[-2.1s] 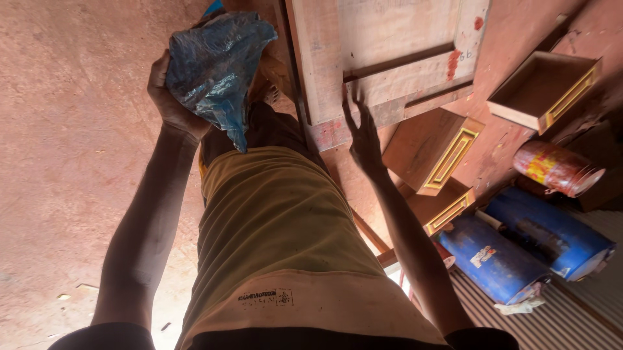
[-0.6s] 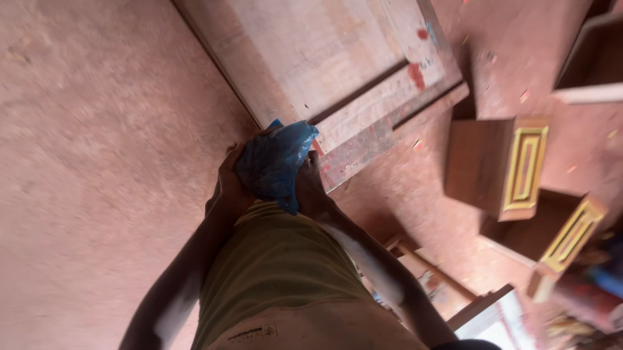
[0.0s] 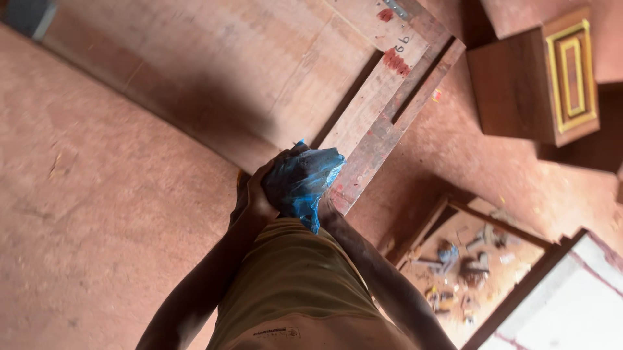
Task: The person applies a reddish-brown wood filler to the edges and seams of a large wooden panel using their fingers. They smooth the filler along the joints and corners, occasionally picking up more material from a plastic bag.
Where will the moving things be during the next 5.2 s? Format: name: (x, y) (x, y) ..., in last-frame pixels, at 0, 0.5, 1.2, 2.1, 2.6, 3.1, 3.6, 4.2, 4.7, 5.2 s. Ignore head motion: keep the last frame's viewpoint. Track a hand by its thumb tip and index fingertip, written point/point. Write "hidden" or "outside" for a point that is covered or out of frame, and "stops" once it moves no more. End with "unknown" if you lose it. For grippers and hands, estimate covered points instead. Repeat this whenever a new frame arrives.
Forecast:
blue plastic bag of wood filler: (302, 181) (274, 117) (202, 62) (195, 55) (194, 55) (196, 58) (200, 58) (207, 66) stops
left hand: (269, 160)/(293, 150) (242, 102)/(261, 102) (171, 42)/(190, 39) (166, 32)/(188, 27) (163, 32)/(185, 27) (163, 37)/(186, 31) (166, 39)/(188, 35) (174, 49)/(189, 45) (175, 52)/(189, 49) (174, 51)/(191, 50)
right hand: (288, 196)/(285, 180) (303, 106)/(303, 96) (357, 49)/(360, 38) (395, 56)/(368, 42) (391, 47)/(369, 37) (382, 63)/(372, 36) (377, 64)/(372, 43) (372, 82)/(354, 60) (376, 76)/(373, 56) (365, 101)/(368, 98)

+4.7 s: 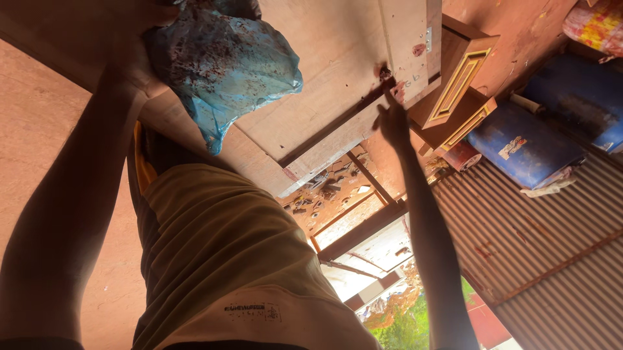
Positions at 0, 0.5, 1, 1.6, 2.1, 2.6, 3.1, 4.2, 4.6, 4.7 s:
blue plastic bag of wood filler: (224, 63) (226, 67) (226, 66) (227, 69) (228, 70) (231, 76) (245, 80) (239, 96) stops
left hand: (169, 15)/(188, 6) (171, 18)/(193, 12) (164, 14)/(192, 11) (148, 12)/(190, 14) (133, 14)/(187, 17) (116, 7)/(185, 15) (165, 20)/(246, 37) (165, 51)/(220, 56) (162, 59)/(218, 58) (159, 57)/(218, 57)
right hand: (381, 108)/(387, 84) (359, 122)/(360, 115) (380, 108)/(388, 83) (360, 126)/(373, 99) (331, 161)/(336, 132) (306, 160)/(324, 133) (266, 129)/(267, 115) (329, 165)/(329, 141) (304, 166)/(314, 144) (304, 174)/(306, 151)

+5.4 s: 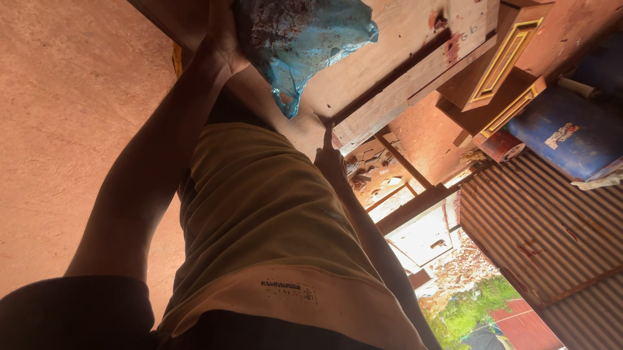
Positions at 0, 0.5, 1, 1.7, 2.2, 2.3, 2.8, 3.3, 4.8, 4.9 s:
blue plastic bag of wood filler: (302, 39) (300, 41) (297, 42) (274, 87) outside outside outside outside outside outside
left hand: outside outside outside/(297, 8) (211, 16)/(285, 44) unknown
right hand: (320, 150)/(336, 121) (339, 142)/(335, 124) (333, 116)/(333, 101) (252, 121)/(253, 108) (309, 136)/(333, 128) (307, 140)/(331, 127) (307, 131)/(325, 120) (311, 130)/(312, 128) (307, 127)/(317, 123) (305, 125)/(316, 121)

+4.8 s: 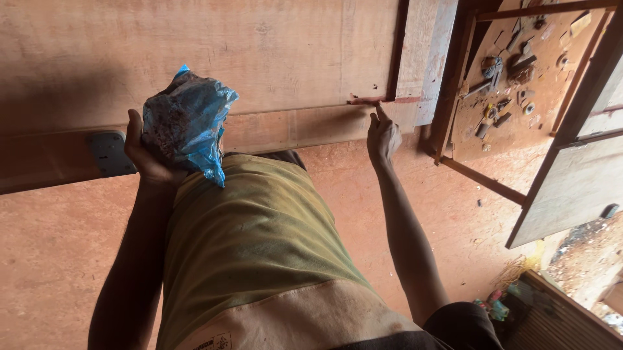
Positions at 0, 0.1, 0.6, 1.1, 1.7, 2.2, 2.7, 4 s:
blue plastic bag of wood filler: (189, 122) (190, 121) (192, 125) (194, 128) (197, 127) (198, 130) (202, 129) (205, 125)
left hand: (126, 111)/(176, 94) (126, 112)/(177, 94) (132, 114)/(180, 95) (135, 119)/(182, 102) (140, 119)/(183, 102) (142, 121)/(184, 104) (146, 119)/(191, 104) (160, 105)/(199, 96)
right hand: (374, 116)/(379, 105) (371, 116)/(377, 105) (372, 121)/(373, 108) (377, 103)/(370, 100) (380, 115)/(377, 107) (375, 108)/(369, 102) (375, 121)/(373, 103) (369, 94)/(369, 93)

